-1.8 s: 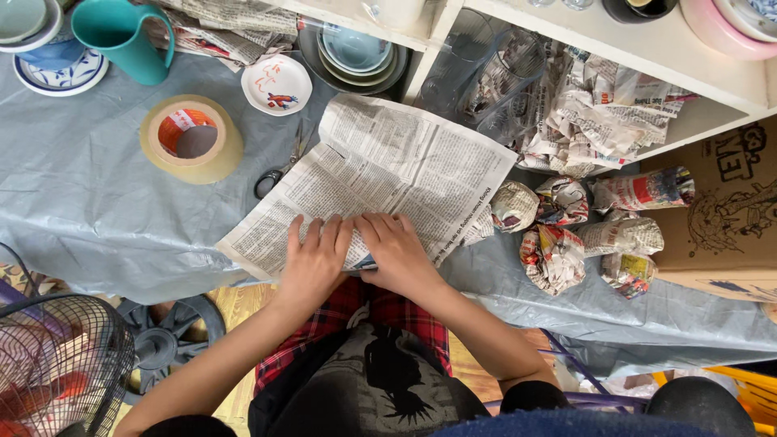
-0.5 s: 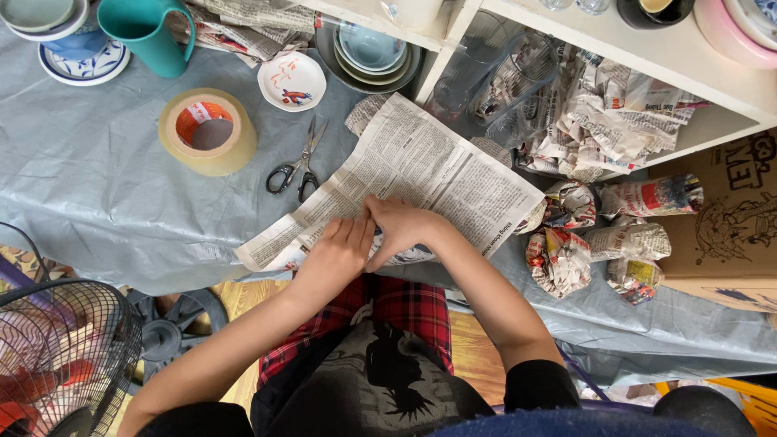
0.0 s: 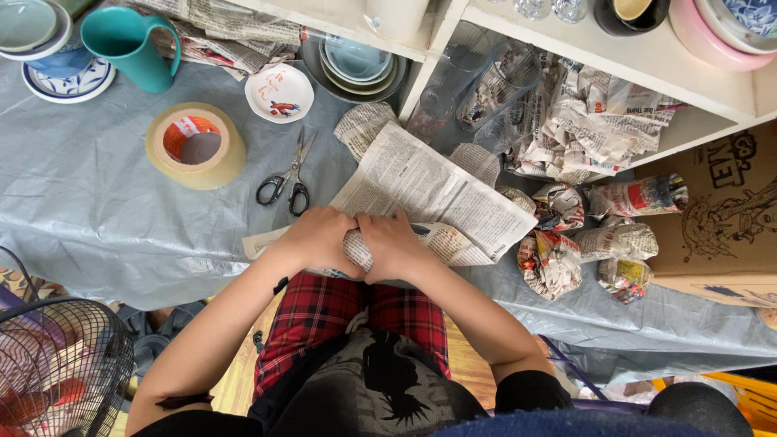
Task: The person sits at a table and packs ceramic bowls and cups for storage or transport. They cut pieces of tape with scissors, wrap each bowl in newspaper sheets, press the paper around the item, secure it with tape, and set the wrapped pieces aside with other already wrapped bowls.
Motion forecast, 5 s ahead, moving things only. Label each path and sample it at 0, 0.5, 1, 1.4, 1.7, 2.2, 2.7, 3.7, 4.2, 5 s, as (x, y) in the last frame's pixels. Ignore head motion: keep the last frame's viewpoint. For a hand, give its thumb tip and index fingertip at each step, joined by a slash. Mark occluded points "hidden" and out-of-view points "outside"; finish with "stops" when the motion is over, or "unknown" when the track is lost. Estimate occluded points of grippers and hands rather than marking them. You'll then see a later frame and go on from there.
left hand: (356, 274)/(348, 239) (350, 280)/(350, 221) (351, 270)/(348, 214) (324, 264)/(321, 221) (338, 259)/(345, 237) (343, 224)/(335, 212) (332, 244)/(339, 231) (367, 236)/(348, 212) (372, 261)/(378, 206) (380, 257)/(392, 202)
right hand: (371, 277)/(359, 220) (370, 271)/(350, 206) (378, 257)/(365, 212) (377, 263)/(364, 213) (377, 259)/(364, 213) (377, 261)/(367, 208) (371, 262)/(362, 213) (374, 263)/(368, 218) (388, 253)/(386, 201) (412, 242)/(401, 213)

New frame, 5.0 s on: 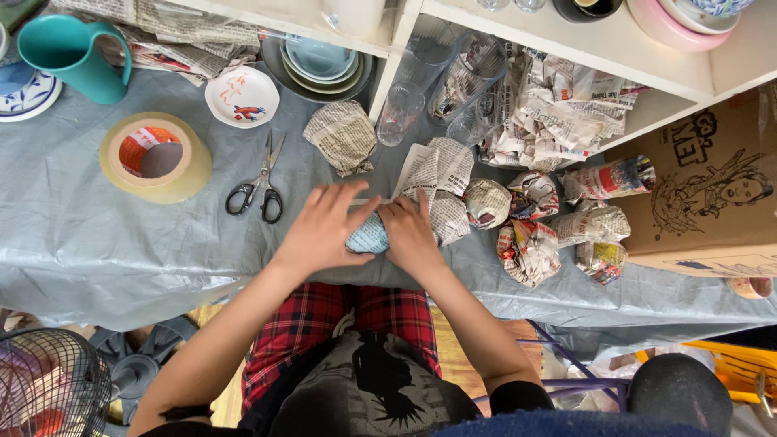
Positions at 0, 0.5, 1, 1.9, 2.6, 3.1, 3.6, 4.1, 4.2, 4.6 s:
newspaper sheet wrapping a bowl: (374, 226) (360, 229) (359, 244) (366, 245) (370, 233) (369, 234) (386, 222) (369, 195) (388, 209) (380, 237)
left hand: (363, 258)/(371, 202) (352, 262)/(348, 209) (348, 253)/(351, 226) (342, 246)/(362, 245) (369, 263)/(344, 219) (381, 263)/(351, 215) (382, 249)/(366, 200) (351, 228)/(328, 189) (358, 233)/(346, 203) (359, 257)/(364, 222)
right hand: (395, 240)/(382, 212) (382, 243)/(378, 208) (378, 212)/(379, 187) (404, 222)/(391, 207) (417, 249)/(409, 217) (389, 252)/(392, 232) (399, 225)/(420, 198) (397, 255)/(434, 223) (405, 240)/(385, 213) (382, 227)/(376, 211)

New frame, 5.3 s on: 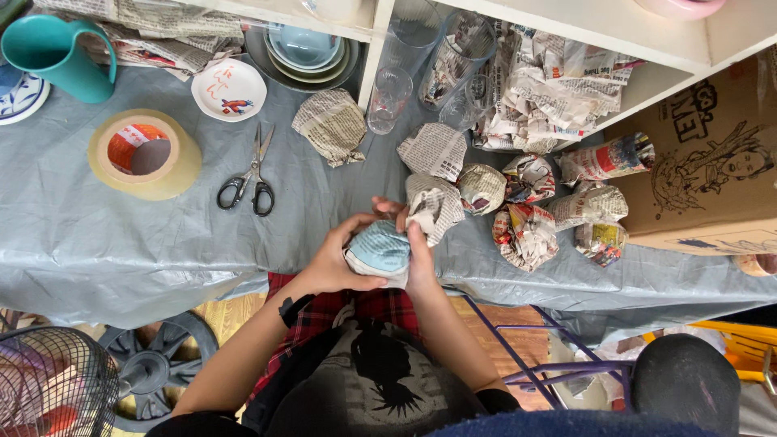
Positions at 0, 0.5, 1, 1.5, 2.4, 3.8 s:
newspaper sheet wrapping a bowl: (384, 246) (386, 278) (376, 260) (356, 228) (367, 228) (331, 232)
left hand: (382, 286)/(382, 224) (362, 267)/(397, 269) (350, 232)/(381, 241) (326, 206)/(363, 207) (342, 214)/(381, 224) (328, 249)/(316, 217)
right hand: (413, 231)/(400, 235) (397, 271)/(390, 262) (370, 281)/(368, 227) (361, 264)/(356, 261) (379, 217)/(372, 206) (397, 232)/(417, 209)

